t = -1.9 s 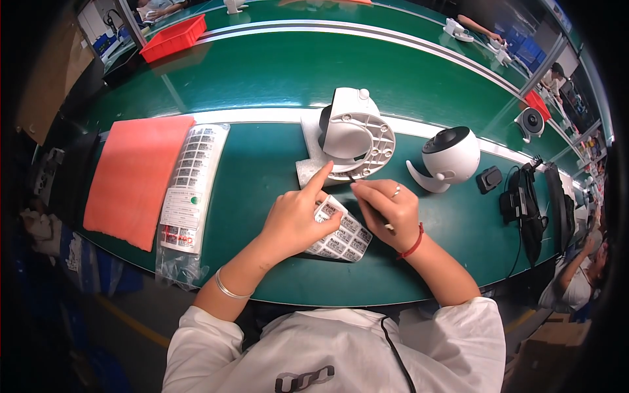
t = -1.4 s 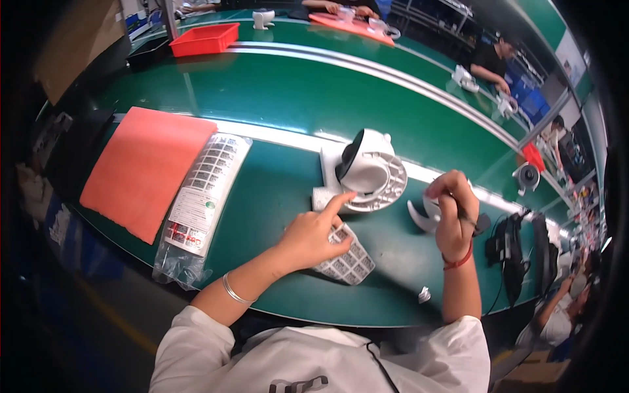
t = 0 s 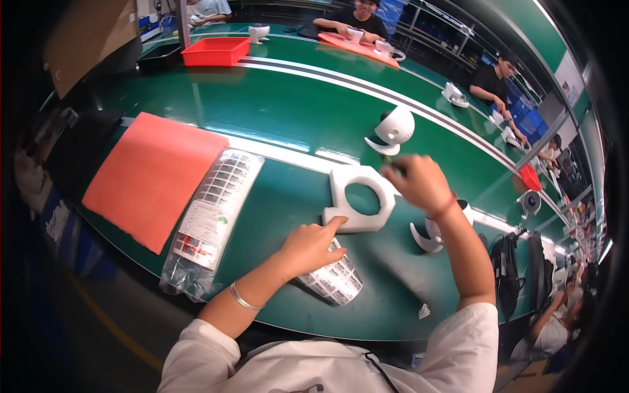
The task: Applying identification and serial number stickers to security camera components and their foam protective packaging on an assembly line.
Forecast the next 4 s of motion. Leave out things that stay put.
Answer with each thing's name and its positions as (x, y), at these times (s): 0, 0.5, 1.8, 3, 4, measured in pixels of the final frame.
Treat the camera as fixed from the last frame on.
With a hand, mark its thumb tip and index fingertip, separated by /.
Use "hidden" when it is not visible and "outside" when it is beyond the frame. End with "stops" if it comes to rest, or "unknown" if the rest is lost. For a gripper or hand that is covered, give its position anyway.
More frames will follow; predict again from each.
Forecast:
white security camera: (439, 227) (453, 224) (383, 189) stops
curled sticker sheet: (332, 278) (333, 278) (353, 253) (358, 245) (354, 236)
black tweezers: (396, 167) (418, 245) (417, 252) (420, 249) (405, 264)
left hand: (342, 252)/(343, 221) (341, 254)/(343, 213) (352, 234)/(349, 228) (356, 237)/(356, 221) (351, 226)/(340, 197)
right hand: (386, 173)/(395, 175) (423, 249)/(431, 240) (390, 246)/(399, 228) (403, 257)/(410, 233) (389, 273)/(393, 255)

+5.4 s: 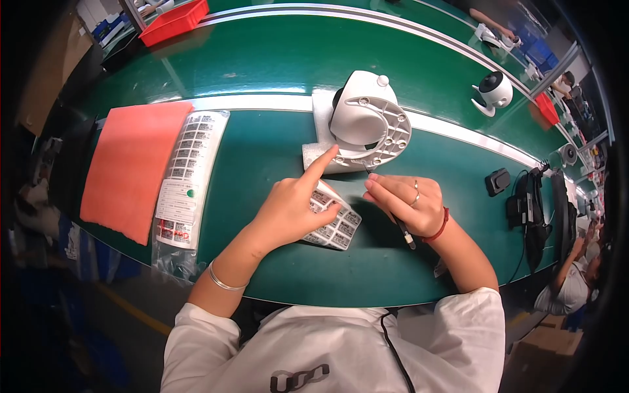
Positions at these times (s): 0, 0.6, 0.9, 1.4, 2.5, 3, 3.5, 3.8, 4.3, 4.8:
white security camera: (368, 118) (368, 118) (368, 118) (368, 118) (425, 69) (442, 75) (488, 101) stops
curled sticker sheet: (332, 219) (332, 219) (333, 220) (332, 222) (333, 222) (334, 223) (365, 227) (367, 214) stops
black tweezers: (396, 216) (393, 212) (408, 184) (367, 208) (437, 78) (417, 89) hidden hidden hidden hidden
left hand: (336, 208)/(334, 148) (333, 209)/(334, 150) (334, 209)/(335, 151) (339, 210)/(336, 151) (341, 201)/(329, 151) (342, 203)/(331, 154) (372, 210)/(369, 171) (374, 213)/(368, 169) (374, 217)/(362, 185) (360, 199)/(339, 191)
right hand: (373, 194)/(374, 182) (370, 192)/(371, 182) (377, 183)/(382, 168) (357, 189)/(356, 177) (419, 86)/(438, 85) (409, 93)/(429, 100) (408, 178)/(408, 167) (400, 204)/(405, 191) (395, 211)/(397, 209) (393, 209)/(395, 206)

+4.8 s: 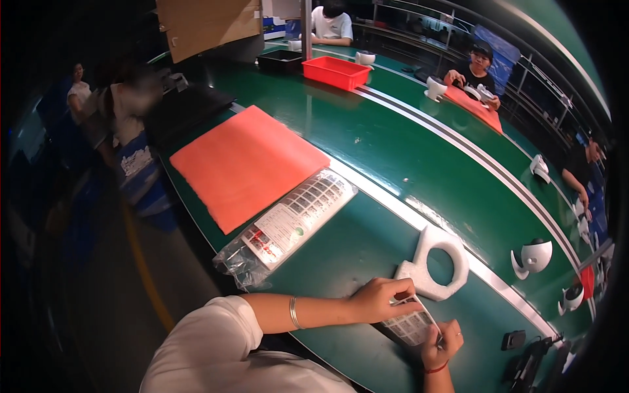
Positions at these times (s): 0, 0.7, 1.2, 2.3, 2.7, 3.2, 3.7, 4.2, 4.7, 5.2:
black tweezers: hidden hidden (449, 307) (487, 297) (487, 299) (492, 308) (490, 319) (488, 312) (488, 307) (478, 315)
left hand: (417, 307)/(406, 295) (414, 302)/(413, 290) (407, 285)/(411, 280) (397, 277)/(405, 258) (394, 268)/(401, 237) (402, 259)/(399, 233) (399, 283)/(404, 256) stops
right hand: (431, 326)/(434, 325) (432, 317)/(433, 320) (445, 304)/(449, 309) (486, 290)/(470, 293) (490, 291)/(472, 292) (493, 296)/(470, 301) (496, 306)/(470, 309) (491, 303)/(465, 321) (487, 301)/(464, 321) (473, 303)/(460, 315)

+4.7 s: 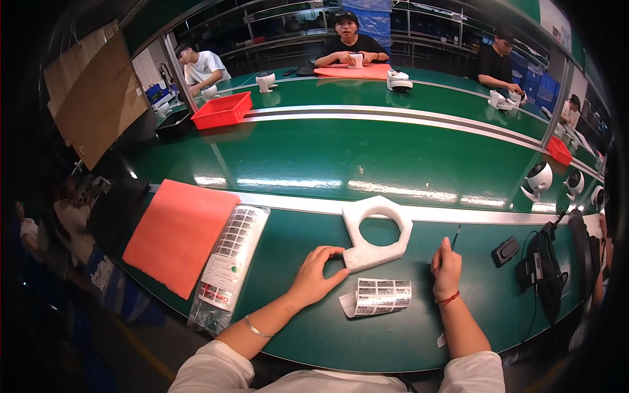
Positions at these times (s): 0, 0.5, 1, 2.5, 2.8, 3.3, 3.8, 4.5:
white foam ring holder: (376, 233) (376, 233) (376, 233) (370, 231) (363, 229) (361, 228) (353, 226) (352, 210)
black tweezers: (453, 242) (446, 255) (423, 262) (418, 257) (422, 255) (429, 252) (433, 252) (459, 246)
left hand: (347, 272)/(341, 251) (347, 271)/(340, 247) (347, 272)/(342, 250) (348, 272)/(342, 250) (344, 270)/(335, 251) (343, 269)/(333, 243) (344, 266)/(333, 246) (327, 260)/(326, 237)
right hand: (448, 237)/(437, 267) (432, 248)/(428, 264) (410, 258)/(419, 266) (413, 258)/(410, 243) (414, 256)/(413, 247) (420, 247)/(415, 247) (422, 248)/(415, 251) (445, 240)/(431, 252)

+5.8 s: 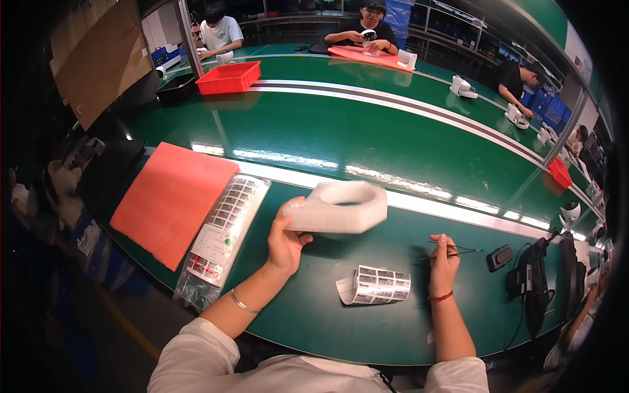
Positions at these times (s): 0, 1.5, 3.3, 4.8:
white foam ring holder: (341, 206) (331, 205) (336, 201) (331, 193)
black tweezers: (457, 253) (457, 251) (454, 252) (438, 260)
left hand: (287, 216)/(299, 200) (292, 219)/(293, 200) (310, 230)/(301, 209) (326, 229)/(303, 215)
right hand: (442, 235)/(431, 238) (442, 236)/(430, 242) (437, 236)/(426, 241) (414, 252)/(422, 233)

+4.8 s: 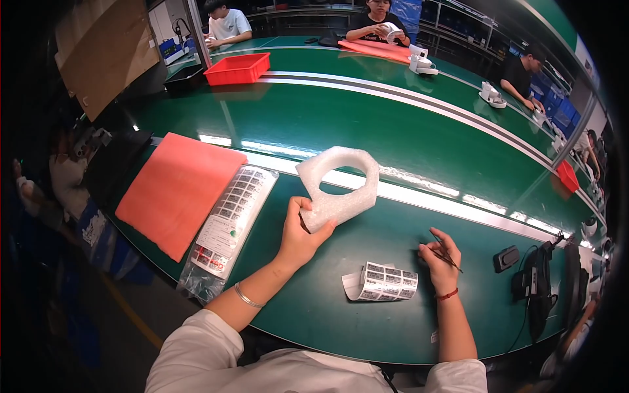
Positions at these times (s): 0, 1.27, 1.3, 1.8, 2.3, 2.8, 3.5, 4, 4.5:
white foam ring holder: (339, 186) (384, 222) (384, 222) (382, 221) (376, 225) (375, 225) (375, 230) (376, 223) (342, 239)
black tweezers: (444, 257) (422, 293) (421, 293) (419, 293) (418, 294) (416, 294) (418, 299) (430, 288) (404, 310)
left hand: (334, 222)/(311, 207) (345, 262)/(340, 224) (346, 263)/(340, 225) (343, 257)/(339, 218) (337, 259)/(332, 217) (339, 259)/(332, 218) (335, 260)/(335, 223) (350, 275)/(330, 218) (360, 289)/(364, 251)
right hand: (421, 248)/(430, 230) (412, 270)/(414, 261) (412, 270)/(414, 261) (408, 270)/(410, 261) (403, 274)/(405, 262) (401, 275)/(403, 263) (397, 277)/(399, 265) (404, 275)/(405, 262) (378, 291)/(379, 280)

